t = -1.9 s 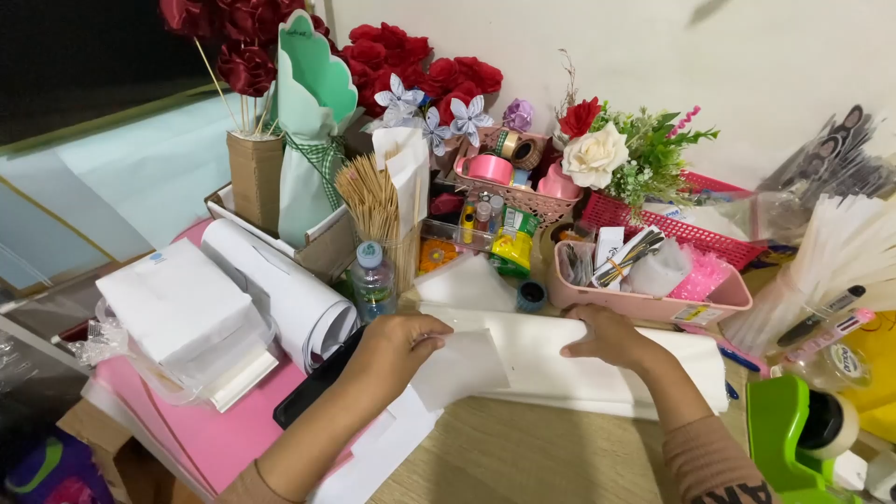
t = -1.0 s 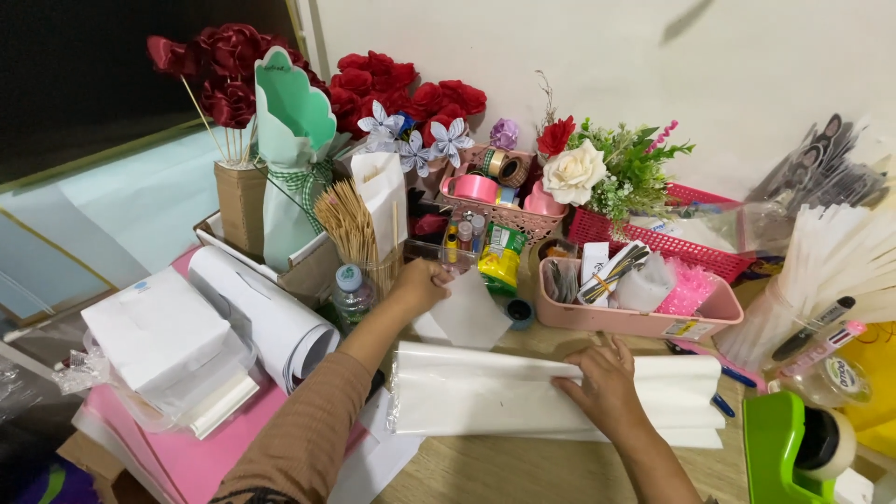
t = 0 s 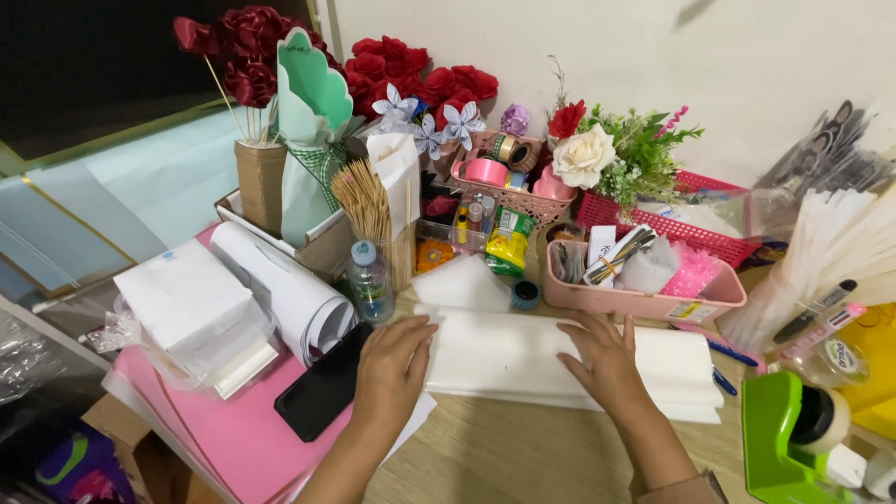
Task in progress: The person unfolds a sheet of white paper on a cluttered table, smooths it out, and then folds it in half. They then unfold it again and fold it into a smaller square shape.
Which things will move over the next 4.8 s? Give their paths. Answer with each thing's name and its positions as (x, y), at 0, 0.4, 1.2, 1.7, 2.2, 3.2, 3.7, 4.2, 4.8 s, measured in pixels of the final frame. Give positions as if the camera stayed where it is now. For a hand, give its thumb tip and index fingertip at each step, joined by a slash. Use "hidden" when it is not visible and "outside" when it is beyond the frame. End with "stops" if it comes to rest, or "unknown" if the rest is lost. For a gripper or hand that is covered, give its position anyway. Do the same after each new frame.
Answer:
plastic-wrapped pack of white paper: (560, 360) (551, 366) (558, 368) (554, 365) (553, 367) (547, 373) (549, 364) (551, 368) (642, 407)
left hand: (424, 343)/(435, 328) (480, 428)/(487, 415) (508, 402)/(504, 400) (527, 396)/(527, 372) (530, 393)/(530, 383) (530, 358)/(531, 350) (532, 321)/(533, 320) (539, 332)/(538, 330) (604, 367)/(600, 370)
right hand: (560, 355)/(560, 328) (608, 402)/(597, 387) (621, 445)/(617, 426) (634, 440)/(627, 421) (646, 434)/(643, 416) (679, 438)/(680, 414) (655, 428)/(670, 401) (684, 432)/(718, 424) (652, 420)/(626, 406)

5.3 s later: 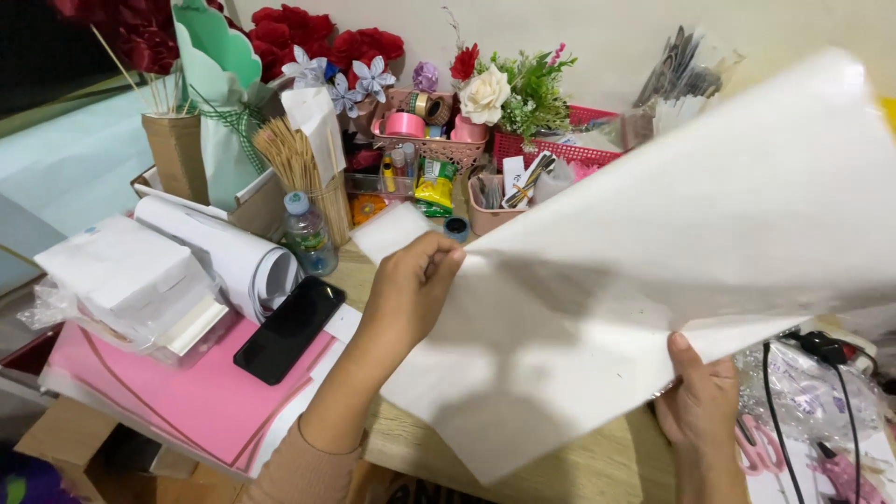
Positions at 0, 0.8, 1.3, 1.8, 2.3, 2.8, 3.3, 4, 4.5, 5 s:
plastic-wrapped pack of white paper: (616, 287) (581, 367) (554, 357) (553, 361) (544, 371) (550, 371) (546, 361) (581, 325) (557, 322) (541, 319)
left hand: (460, 255)/(459, 264) (639, 412)/(603, 341) (613, 372)/(579, 293) (608, 359)/(580, 297) (612, 349)/(587, 297) (611, 353)/(592, 298) (604, 356)/(599, 290) (476, 263)/(491, 221) (387, 273)/(409, 245) (384, 285)/(399, 263)
right hand: (672, 339)/(683, 323) (631, 308)/(622, 313) (614, 307)/(605, 325) (600, 318)/(579, 306) (608, 322)/(581, 298) (609, 329)/(583, 306) (602, 335)/(585, 314) (668, 306)/(651, 277) (731, 311)/(724, 290) (697, 308)/(721, 272)

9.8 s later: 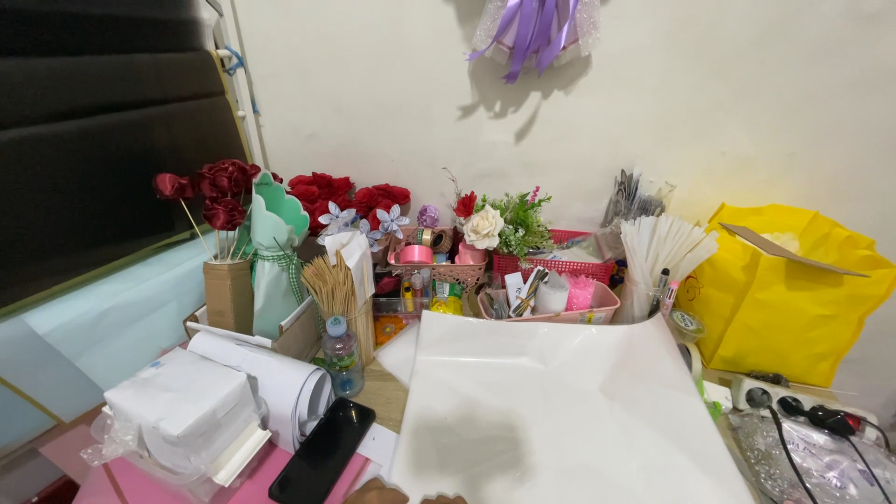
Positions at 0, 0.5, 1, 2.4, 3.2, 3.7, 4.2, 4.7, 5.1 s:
plastic-wrapped pack of white paper: hidden (561, 424) (555, 443) (563, 449) (561, 450) (565, 448) stops

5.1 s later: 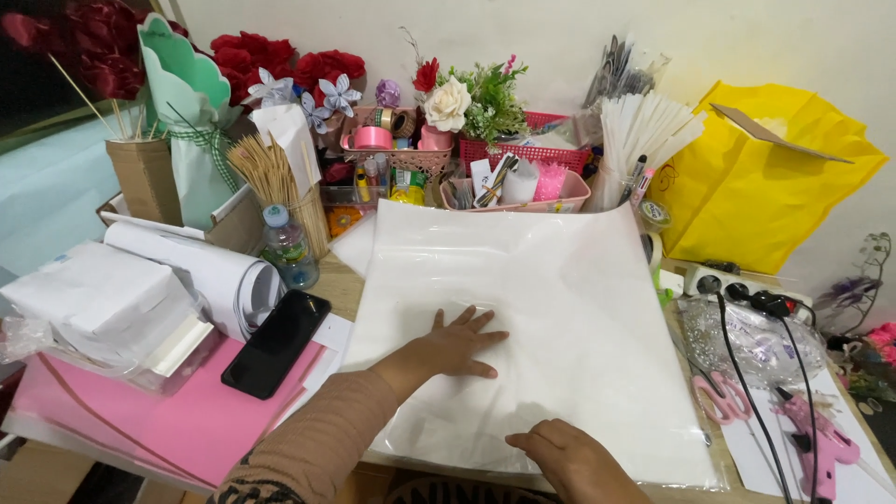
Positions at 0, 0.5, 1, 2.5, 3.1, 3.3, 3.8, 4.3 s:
plastic-wrapped pack of white paper: (521, 329) (515, 332) (513, 329) (507, 329) stops
left hand: (495, 375)/(504, 333) (518, 380)/(517, 344) (542, 461)/(530, 462) (537, 468)/(557, 412) (497, 480)/(501, 476) (498, 450)/(507, 460) (491, 450)/(493, 462) (480, 456)/(480, 466)
right hand: (538, 460)/(509, 438) (544, 480)/(530, 433) (577, 462)/(566, 441) outside outside/(543, 503) outside/(517, 487) outside/(505, 465) (543, 488)/(525, 424)

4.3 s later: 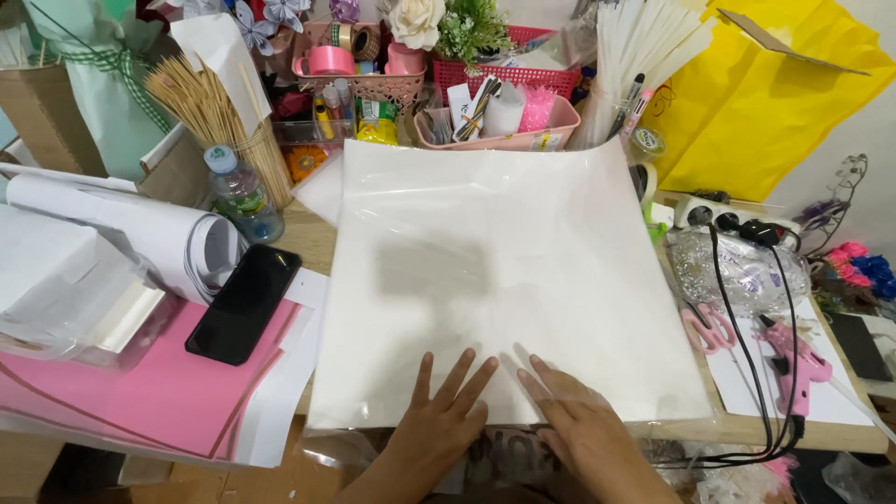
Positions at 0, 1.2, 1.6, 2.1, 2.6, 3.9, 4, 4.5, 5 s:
large translucent white tissue sheet: hidden hidden hidden hidden hidden (752, 369) (691, 335) (548, 245) (514, 216)
left hand: (476, 404)/(476, 414) (484, 410)/(468, 418) (471, 398)/(453, 409) (443, 399)/(430, 423) (435, 428)/(418, 449) (516, 402)/(532, 298) (481, 342)/(527, 240) (371, 14)/outside (397, 45)/(418, 31)
right hand: (539, 429)/(521, 371) (577, 435)/(561, 393) (570, 417)/(568, 401) (581, 424)/(571, 419) (609, 442)/(595, 431) outside/(894, 193) outside outside (584, 16)/(580, 7)

